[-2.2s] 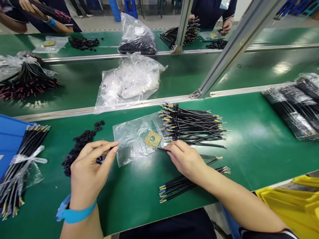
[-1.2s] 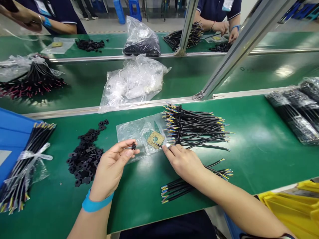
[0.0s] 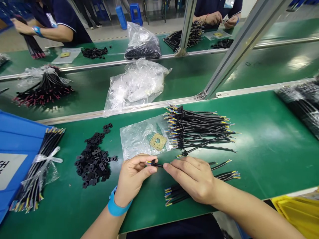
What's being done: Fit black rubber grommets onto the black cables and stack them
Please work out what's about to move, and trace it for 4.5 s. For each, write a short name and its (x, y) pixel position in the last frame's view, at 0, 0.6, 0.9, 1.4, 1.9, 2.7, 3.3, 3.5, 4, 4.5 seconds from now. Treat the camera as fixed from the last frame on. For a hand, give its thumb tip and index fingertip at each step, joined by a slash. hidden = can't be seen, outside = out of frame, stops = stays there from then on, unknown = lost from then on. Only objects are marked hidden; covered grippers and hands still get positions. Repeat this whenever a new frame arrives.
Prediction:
black cable with colored wire ends: (183, 165) (188, 173) (188, 174) (192, 173) (215, 134) hidden hidden hidden hidden hidden
black cable with colored wire ends: hidden hidden hidden hidden hidden (201, 172) (196, 161) (194, 161) (194, 163) (186, 163)
black rubber grommet: (154, 163) (157, 175) (162, 178) (166, 173) (188, 137) hidden hidden hidden hidden hidden
black rubber grommet: hidden hidden hidden hidden (111, 159) (139, 161) (140, 163) (140, 164) (138, 149) (145, 155)
left hand: (158, 166)/(156, 159) (166, 181)/(163, 170) (170, 184)/(168, 172) (123, 167)/(126, 148) (112, 159)/(112, 156) (141, 162)/(141, 160) (134, 166)/(144, 161) (137, 166)/(144, 160) (138, 153)/(139, 144) (146, 157)/(148, 149)
right hand: (175, 172)/(164, 165) (167, 176)/(165, 177) (165, 178)/(163, 179) (171, 176)/(168, 174) (195, 141)/(188, 138) (184, 181)/(187, 182) (172, 156)/(166, 152) (172, 156)/(168, 153) (176, 154)/(167, 147) (177, 164)/(164, 157)

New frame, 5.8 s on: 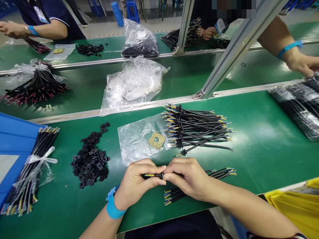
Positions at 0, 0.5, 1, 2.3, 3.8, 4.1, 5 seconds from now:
black cable with colored wire ends: (185, 175) (206, 136) hidden hidden hidden hidden hidden
black cable with colored wire ends: hidden hidden hidden (193, 159) (183, 165) (184, 165) (184, 172)
black rubber grommet: (161, 176) (186, 137) hidden hidden hidden hidden hidden
black rubber grommet: hidden hidden (109, 151) (136, 156) (144, 159) (146, 159) (157, 174)
left hand: (168, 182)/(169, 168) (103, 156)/(102, 153) (111, 151)/(108, 154) (132, 159)/(138, 153) (142, 161)/(146, 153) (147, 161)/(147, 153) (164, 180)/(163, 169)
right hand: (165, 176)/(165, 180) (191, 137)/(187, 135) (184, 157)/(184, 154) (170, 153)/(165, 150) (175, 164)/(162, 158) (175, 168)/(163, 160) (165, 175)/(164, 175)

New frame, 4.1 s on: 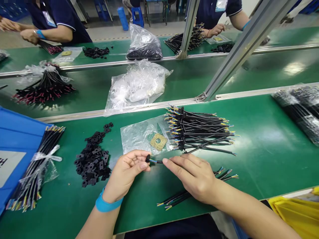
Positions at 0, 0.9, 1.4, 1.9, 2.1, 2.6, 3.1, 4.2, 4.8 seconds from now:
black cable with colored wire ends: (186, 167) (186, 174) (185, 176) (216, 134) (210, 135) hidden hidden hidden hidden
black cable with colored wire ends: hidden hidden hidden hidden hidden (199, 186) (193, 163) (188, 165) (186, 163)
black rubber grommet: (148, 159) (159, 175) (163, 178) (191, 134) (188, 132) hidden hidden hidden hidden
black rubber grommet: hidden hidden hidden hidden hidden (112, 147) (124, 146) (143, 151) (148, 158)
left hand: (150, 161)/(150, 154) (165, 181)/(165, 170) (170, 185)/(169, 172) (106, 154)/(100, 157) (108, 155)/(105, 157) (114, 147)/(113, 143) (126, 147)/(125, 143) (144, 152)/(142, 149) (148, 160)/(146, 156)
right hand: (177, 169)/(165, 161) (167, 176)/(166, 176) (167, 177)/(168, 182) (200, 137)/(193, 133) (197, 133)/(190, 129) (186, 201)/(186, 189) (179, 163)/(173, 162) (175, 159)/(166, 152) (178, 164)/(167, 155)

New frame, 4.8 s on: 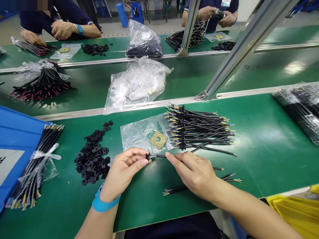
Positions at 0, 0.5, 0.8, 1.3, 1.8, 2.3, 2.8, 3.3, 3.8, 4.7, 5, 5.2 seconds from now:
black cable with colored wire ends: (187, 161) (188, 164) (188, 169) (187, 176) (213, 154) hidden hidden hidden hidden hidden hidden hidden
black cable with colored wire ends: hidden hidden hidden hidden (200, 186) (200, 186) (201, 182) (199, 180) (191, 169) (196, 155) (193, 165) (193, 166)
black rubber grommet: (148, 157) (156, 162) (161, 168) (165, 176) (187, 153) hidden hidden hidden hidden hidden hidden hidden
black rubber grommet: hidden hidden hidden hidden hidden (105, 153) (113, 151) (130, 161) (132, 156) (132, 156) (134, 158) (133, 155)
left hand: (149, 159)/(146, 154) (158, 164)/(155, 159) (161, 170)/(160, 167) (168, 177)/(168, 175) (91, 146)/(90, 143) (108, 150)/(106, 151) (120, 148)/(120, 143) (146, 162)/(144, 154) (159, 167)/(161, 166) (136, 157)/(134, 152) (130, 159)/(138, 155) (131, 157)/(135, 150)
right hand: (178, 162)/(168, 154) (176, 169)/(167, 162) (170, 170)/(168, 166) (168, 176)/(167, 180) (192, 153)/(186, 149) (183, 182)/(186, 176) (181, 183)/(181, 181) (179, 177)/(182, 180) (176, 169)/(172, 169) (172, 152)/(169, 149) (174, 154)/(168, 147) (176, 154)/(168, 146)

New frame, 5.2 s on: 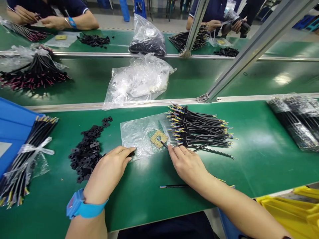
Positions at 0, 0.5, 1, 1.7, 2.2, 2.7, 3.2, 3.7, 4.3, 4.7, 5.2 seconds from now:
black cable with colored wire ends: (193, 166) (189, 166) (188, 166) (194, 166) (188, 172) (186, 175) (209, 156) (216, 133) hidden hidden hidden
black cable with colored wire ends: (197, 186) (197, 186) (197, 186) (197, 186) (197, 186) (197, 186) (197, 186) (197, 186) (191, 174) (191, 161) (194, 165)
black rubber grommet: (132, 153) (144, 150) (147, 153) (160, 165) (165, 175) (166, 177) (187, 153) (195, 129) hidden hidden hidden
black rubber grommet: hidden hidden hidden hidden hidden hidden hidden hidden (92, 139) (119, 140) (134, 144)
left hand: (131, 155)/(135, 148) (144, 152)/(147, 144) (149, 155)/(149, 147) (162, 168)/(165, 160) (167, 180)/(172, 169) (170, 183)/(173, 171) (116, 147)/(114, 133) (94, 144)/(93, 143) (94, 138)/(94, 135) (123, 141)/(121, 135) (136, 148)/(132, 141)
right hand: (177, 154)/(169, 145) (180, 161)/(169, 151) (183, 165)/(168, 156) (180, 172)/(172, 165) (171, 176)/(171, 179) (169, 176)/(170, 184) (192, 155)/(188, 152) (203, 132)/(198, 128) (179, 175)/(181, 177) (176, 154)/(171, 155) (178, 154)/(171, 148)

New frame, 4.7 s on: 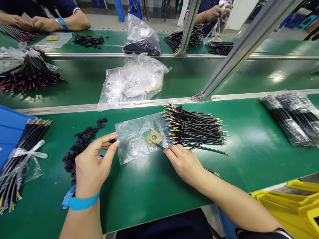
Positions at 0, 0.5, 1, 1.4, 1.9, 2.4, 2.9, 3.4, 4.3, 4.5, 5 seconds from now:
black cable with colored wire ends: (186, 160) (190, 163) (179, 169) (180, 168) (181, 166) (183, 173) (184, 174) (180, 175) (219, 130) (204, 125) hidden
black rubber grommet: (114, 141) (129, 144) (136, 154) (138, 158) (147, 159) (154, 172) (157, 172) (159, 173) (196, 127) (184, 119) hidden
left hand: (117, 142)/(116, 136) (131, 148)/(127, 141) (140, 156)/(138, 150) (142, 161)/(139, 153) (148, 164)/(147, 157) (157, 176)/(155, 170) (163, 177)/(156, 172) (167, 177)/(159, 173) (140, 159)/(134, 144) (140, 159)/(135, 145) (167, 179)/(165, 163)
right hand: (171, 154)/(167, 154) (173, 153)/(167, 147) (171, 167)/(159, 162) (171, 166)/(159, 160) (172, 166)/(162, 160) (165, 173)/(162, 171) (166, 174)/(163, 177) (162, 173)/(162, 181) (208, 134)/(196, 127) (192, 124)/(185, 117) (207, 154)/(208, 114)

